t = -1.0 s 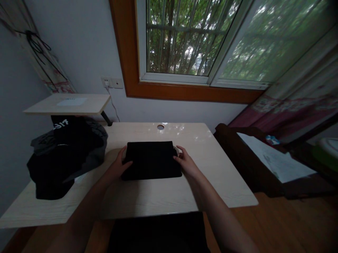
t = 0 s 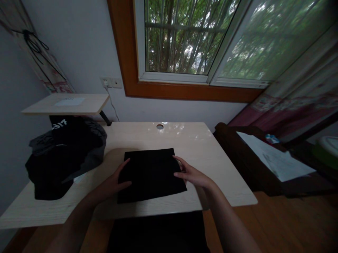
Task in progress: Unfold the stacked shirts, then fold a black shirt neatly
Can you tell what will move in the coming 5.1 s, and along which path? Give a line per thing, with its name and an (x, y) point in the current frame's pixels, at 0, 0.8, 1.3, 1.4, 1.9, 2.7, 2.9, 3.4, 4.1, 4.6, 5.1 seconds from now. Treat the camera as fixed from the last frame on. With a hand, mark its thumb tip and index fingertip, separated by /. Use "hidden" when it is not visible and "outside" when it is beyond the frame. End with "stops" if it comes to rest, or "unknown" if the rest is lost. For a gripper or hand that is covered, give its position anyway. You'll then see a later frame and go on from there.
folded plain black shirt: (151, 174) (152, 167) (152, 165) (152, 165) (155, 166) (152, 166) stops
left hand: (130, 182)/(129, 160) (134, 160)/(128, 148) (129, 156)/(126, 146) (128, 155)/(126, 145) (145, 159)/(150, 151) (142, 162)/(139, 151) (138, 161)/(136, 152) (128, 158)/(126, 149) (127, 160)/(124, 150) (125, 160)/(123, 152) (123, 158)/(122, 152)
right hand: (176, 175)/(174, 157) (175, 157)/(175, 148) (174, 153)/(176, 145) (175, 151)/(176, 143) (170, 152)/(165, 144) (162, 158)/(160, 148) (167, 157)/(165, 147) (175, 154)/(174, 145) (175, 154)/(174, 147) stops

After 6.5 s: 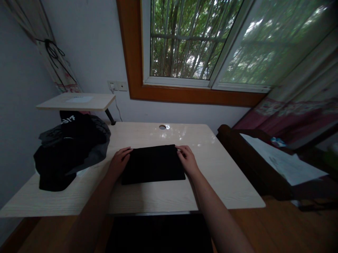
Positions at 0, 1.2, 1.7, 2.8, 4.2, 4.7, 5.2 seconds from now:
left hand: (129, 154)/(133, 149) (129, 154)/(130, 147) (126, 152)/(125, 146) (132, 153)/(135, 145) (127, 184)/(135, 171) (123, 178)/(130, 169) (129, 150)/(129, 148)
right hand: (179, 151)/(175, 147) (179, 152)/(175, 150) (179, 151)/(177, 147) (179, 153)/(175, 146) (182, 181)/(177, 170) (186, 172)/(180, 166) (186, 143)/(183, 146)

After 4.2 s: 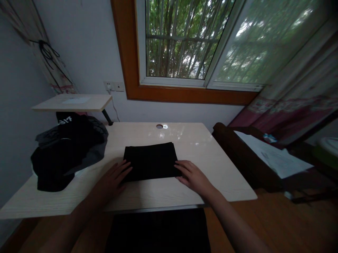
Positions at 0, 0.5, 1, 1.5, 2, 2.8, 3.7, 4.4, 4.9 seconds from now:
folded plain black shirt: (151, 162) (151, 160) (156, 165) (156, 160) (155, 160) (154, 160) (159, 159) (164, 157) (164, 157)
left hand: (125, 182)/(133, 169) (122, 177)/(127, 168) (126, 149)/(127, 147) (147, 157)/(149, 149) (145, 163)/(146, 152) (124, 151)/(126, 146) (136, 160)/(139, 162) (139, 159)/(144, 155) (132, 151)/(134, 149)
right hand: (179, 177)/(174, 167) (182, 169)/(176, 163) (181, 141)/(179, 144) (164, 149)/(164, 141) (161, 159)/(163, 148) (175, 167)/(176, 159) (181, 154)/(178, 149) (179, 144)/(179, 142) unknown

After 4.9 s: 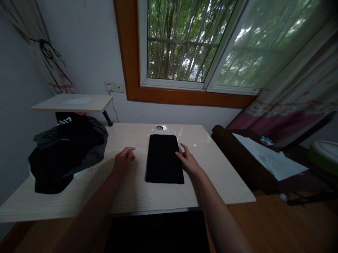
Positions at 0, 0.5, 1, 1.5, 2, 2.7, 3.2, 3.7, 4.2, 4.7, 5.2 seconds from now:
folded plain black shirt: (164, 159) (164, 159) (182, 159) (188, 158) (189, 156) (209, 149) stops
left hand: (132, 152)/(135, 150) (131, 151)/(134, 150) (131, 151)/(133, 150) (132, 151)/(135, 150) (132, 151)/(135, 150) (133, 152)/(136, 151) (133, 152)/(136, 151) (133, 152)/(136, 151) (132, 152)/(135, 149) (112, 148)/(118, 138) (78, 147)/(77, 139)

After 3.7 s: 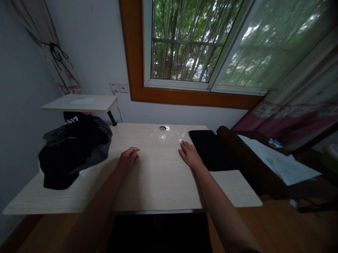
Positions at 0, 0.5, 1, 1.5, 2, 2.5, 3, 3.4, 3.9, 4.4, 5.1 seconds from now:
black shirt with white lettering: (81, 131) (81, 131) (81, 131) (81, 133) (101, 140) (146, 160) (143, 168) (145, 173) (146, 164) (148, 163) (148, 165)
left hand: (136, 152)/(140, 151) (136, 151)/(138, 148) (116, 147)/(122, 138) (84, 145)/(84, 138) (124, 145)/(123, 143) (141, 147)/(144, 144) (135, 161)/(134, 158) (138, 161)/(135, 163) (142, 150)/(140, 152) (142, 150)/(142, 153) (144, 154)/(145, 156)
right hand: (180, 150)/(180, 144) (181, 150)/(180, 145) (183, 149)/(180, 145) (183, 149)/(180, 146) (183, 150)/(180, 145) (184, 151)/(180, 147) (183, 148)/(180, 148) (183, 149)/(181, 147) (181, 150)/(181, 147) (188, 146)/(186, 145) (190, 145)/(188, 144)

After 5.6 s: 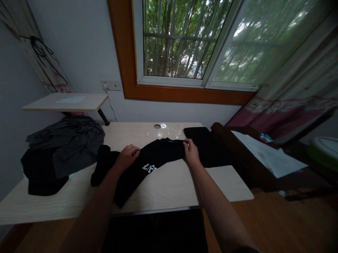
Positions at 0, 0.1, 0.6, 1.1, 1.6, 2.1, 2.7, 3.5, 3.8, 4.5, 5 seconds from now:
black shirt with white lettering: (142, 164) (142, 164) (142, 165) (141, 164) (141, 164) (142, 164) (141, 164) (141, 164) (141, 164) (145, 178) (146, 178)
left hand: (139, 152)/(140, 152) (139, 152)/(140, 152) (138, 152)/(140, 154) (131, 147)/(134, 146) (128, 149)/(132, 144) (129, 149)/(133, 146) (130, 151)/(134, 149) (132, 150)/(136, 151) (133, 151)/(136, 154) (137, 162)/(141, 159) (151, 155)/(150, 155)
right hand: (185, 143)/(183, 142) (184, 143)/(183, 142) (184, 143)/(182, 142) (182, 143)/(180, 142) (182, 143)/(180, 142) (182, 144)/(180, 142) (181, 145)/(179, 143) (174, 150)/(175, 141) (172, 154)/(173, 141) (177, 148)/(179, 138) (181, 143)/(182, 143)

